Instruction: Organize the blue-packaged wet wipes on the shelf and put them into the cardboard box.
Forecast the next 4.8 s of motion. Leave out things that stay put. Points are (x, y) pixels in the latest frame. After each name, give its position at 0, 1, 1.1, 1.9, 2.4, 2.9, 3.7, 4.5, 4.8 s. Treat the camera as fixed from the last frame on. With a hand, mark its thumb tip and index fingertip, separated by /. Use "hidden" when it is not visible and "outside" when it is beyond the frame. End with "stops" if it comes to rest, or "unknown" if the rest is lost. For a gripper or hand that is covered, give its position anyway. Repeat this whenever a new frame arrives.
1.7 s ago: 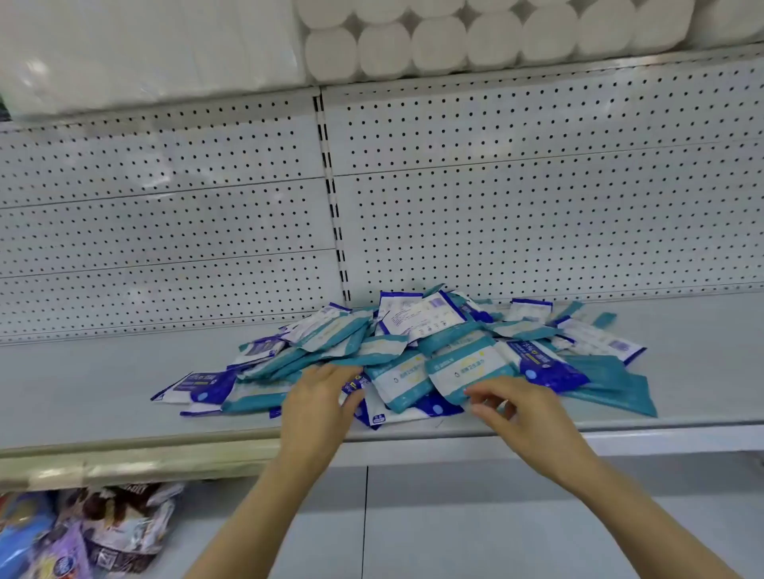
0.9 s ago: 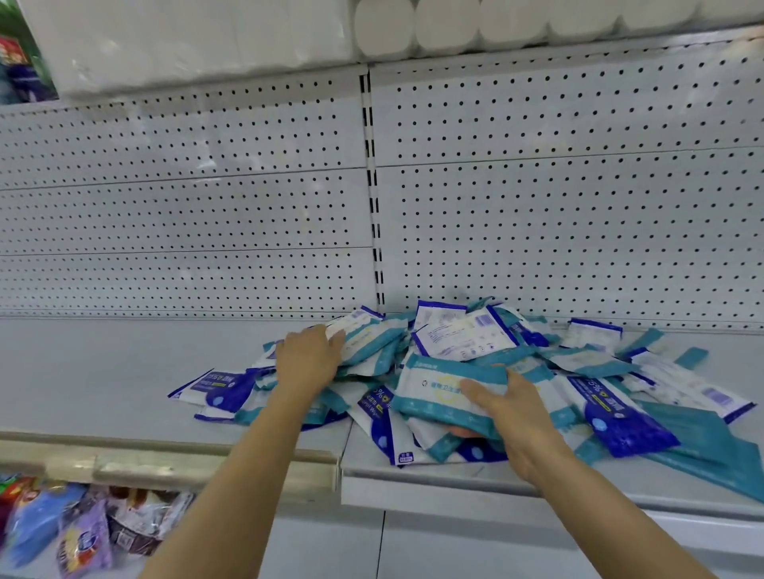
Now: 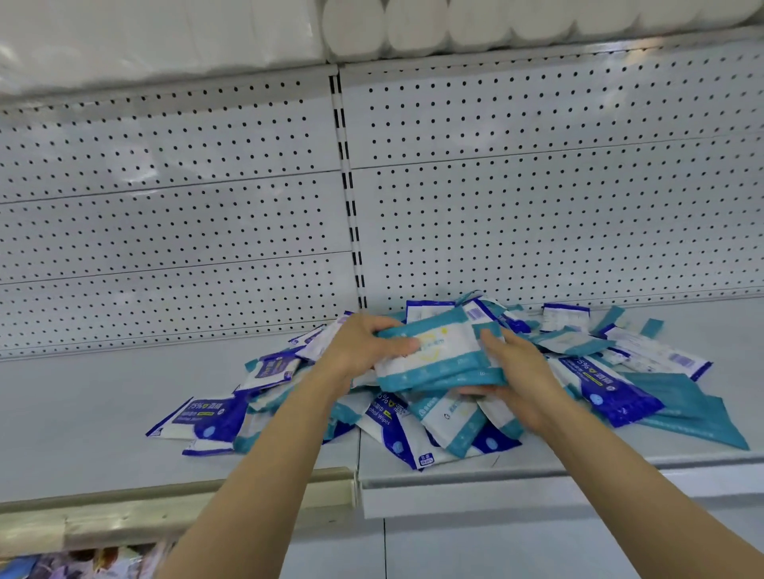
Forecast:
stack of teal wet wipe packs: (442, 358) (594, 319) (612, 315) (710, 392) outside outside outside outside outside
stack of teal wet wipe packs: (449, 420) (510, 386) (532, 389) (557, 368) outside outside outside outside outside
left hand: (418, 344)/(414, 331) (466, 377)/(502, 346) (494, 395)/(529, 366) (529, 376)/(514, 360) outside outside outside outside outside
right hand: (479, 327)/(465, 332) (601, 317)/(605, 308) (620, 315)/(623, 306) (712, 387)/(694, 350) outside outside outside outside outside

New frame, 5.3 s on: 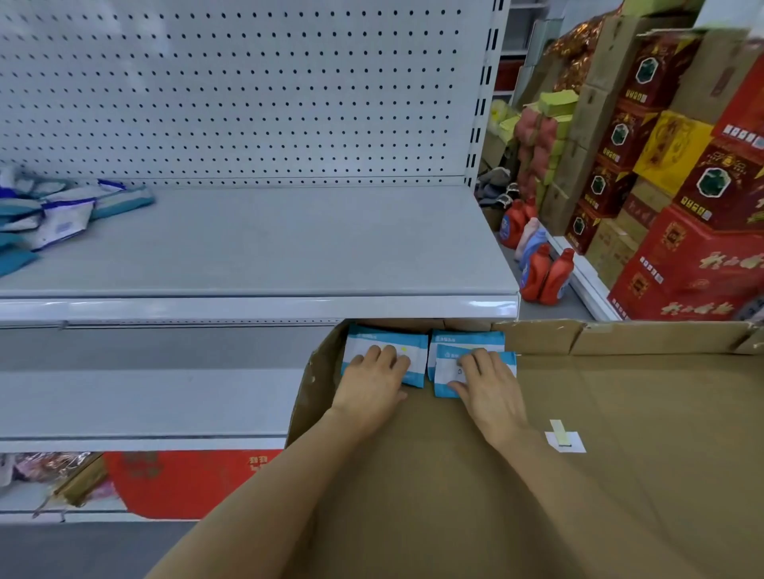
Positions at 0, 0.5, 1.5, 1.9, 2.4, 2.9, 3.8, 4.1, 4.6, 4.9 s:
stack of teal wet wipe packs: (469, 362) (492, 361) stops
stack of teal wet wipe packs: hidden (118, 202) (118, 202) (118, 202) (130, 200) (95, 151) (49, 185) (59, 180) (106, 191) (104, 196)
stack of teal wet wipe packs: outside outside outside outside outside outside (4, 264) (14, 242) (58, 246) (62, 245)
left hand: (406, 381)/(405, 352) (286, 382)/(279, 363) outside outside outside outside outside/(1, 251) outside/(15, 226) (31, 238)/(73, 200) (36, 233)/(51, 212)
right hand: (454, 387)/(463, 368) (333, 350)/(342, 338) outside (60, 226)/(50, 217) (117, 195)/(152, 198) (91, 141)/(105, 135) (44, 177)/(68, 169) (55, 175)/(79, 167) (101, 186)/(130, 180) (102, 194)/(126, 185)

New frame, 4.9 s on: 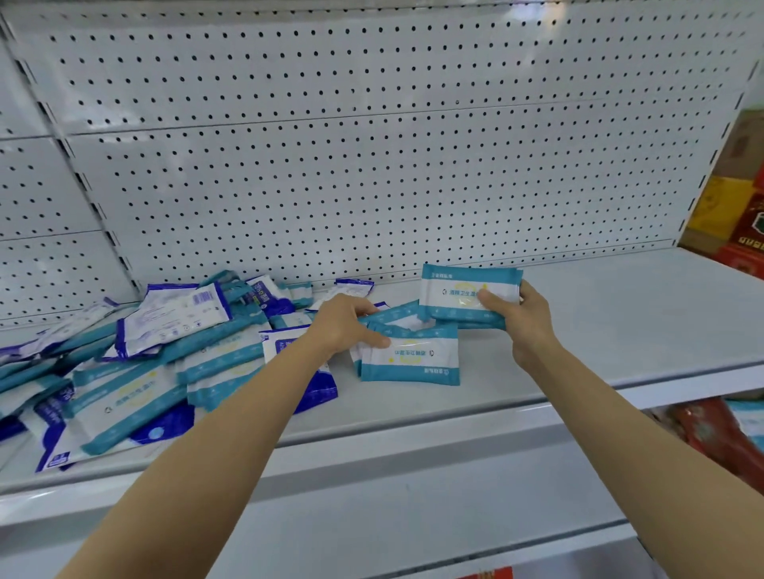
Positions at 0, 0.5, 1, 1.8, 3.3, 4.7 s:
stack of teal wet wipe packs: (470, 295) (481, 304) (484, 298) (478, 321) (763, 495) outside
stack of teal wet wipe packs: (408, 351) (408, 370) (383, 338) (377, 362) (628, 500) outside
left hand: (390, 342)/(383, 318) (421, 376)/(445, 339) (397, 314)/(403, 285) (393, 356)/(422, 331) (610, 486)/(586, 466) (763, 440)/(728, 435)
right hand: (477, 293)/(489, 282) (488, 301)/(500, 289) (489, 293)/(503, 283) (488, 318)/(501, 305) outside outside

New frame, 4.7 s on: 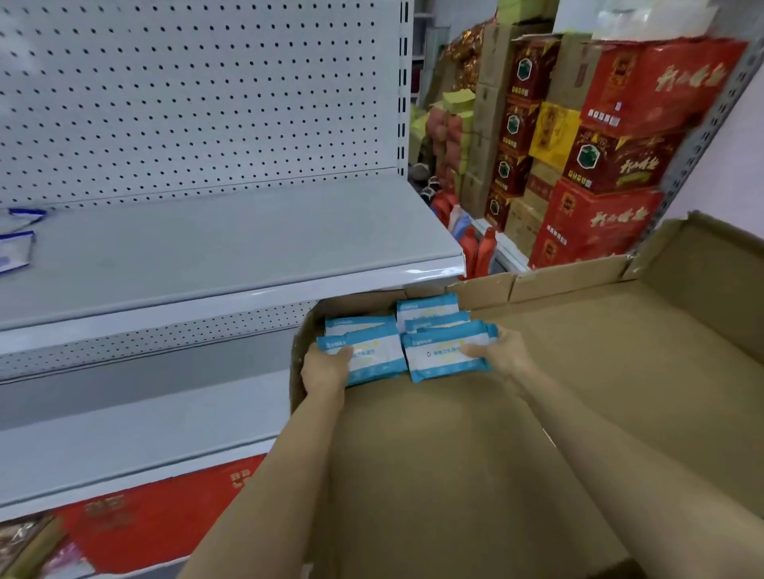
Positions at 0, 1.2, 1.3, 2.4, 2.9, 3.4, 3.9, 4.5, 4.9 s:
stack of teal wet wipe packs: (364, 355) (375, 372) (370, 376) hidden hidden hidden hidden hidden hidden
left hand: (351, 347)/(337, 345) (370, 391)/(350, 342) (352, 404)/(333, 358) outside outside outside outside outside outside
right hand: (461, 351)/(467, 336) (425, 379)/(418, 346) (402, 375)/(399, 347) outside outside outside outside outside outside

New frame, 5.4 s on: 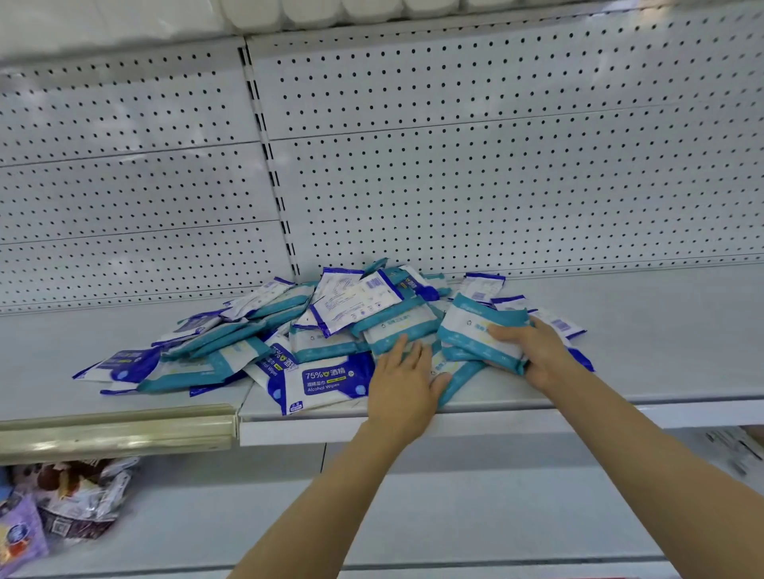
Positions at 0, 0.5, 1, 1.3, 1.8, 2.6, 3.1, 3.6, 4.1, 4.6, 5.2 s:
stack of teal wet wipe packs: (483, 333) (500, 339) (533, 334) (534, 329) (505, 342) (638, 368) outside outside outside outside outside
stack of teal wet wipe packs: (401, 326) (418, 334) (438, 345) (462, 361) (458, 366) (524, 349) outside outside outside outside outside
white and dark blue wipe pack: (356, 302) (356, 302) (356, 302) (367, 343) stops
left hand: (445, 366)/(427, 336) (393, 340)/(396, 315) (453, 365)/(451, 355) (447, 356)/(425, 336) (464, 355)/(419, 349) (519, 355)/(504, 336) outside outside outside outside outside
right hand: (485, 332)/(491, 319) (502, 336)/(512, 323) (536, 331)/(539, 319) (541, 325)/(527, 318) (510, 339)/(500, 328) (653, 369)/(654, 341) outside outside outside outside outside

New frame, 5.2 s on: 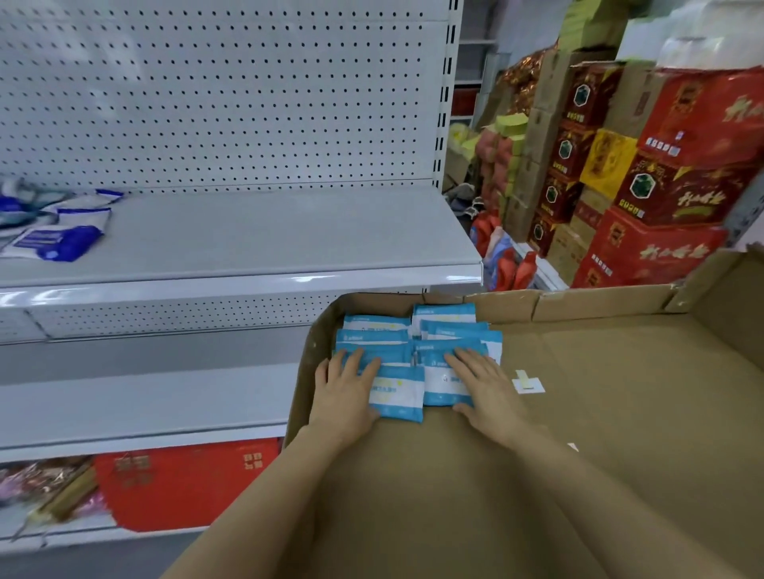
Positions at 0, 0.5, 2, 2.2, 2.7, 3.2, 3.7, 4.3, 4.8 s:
stack of teal wet wipe packs: hidden hidden (1, 218) (1, 218) (17, 228) (12, 206) outside outside outside
left hand: (380, 399)/(376, 348) (342, 375)/(340, 324) outside outside outside outside outside outside outside
right hand: (452, 401)/(448, 349) (407, 383)/(413, 344) outside outside outside/(36, 219) (6, 210)/(22, 191) outside outside outside

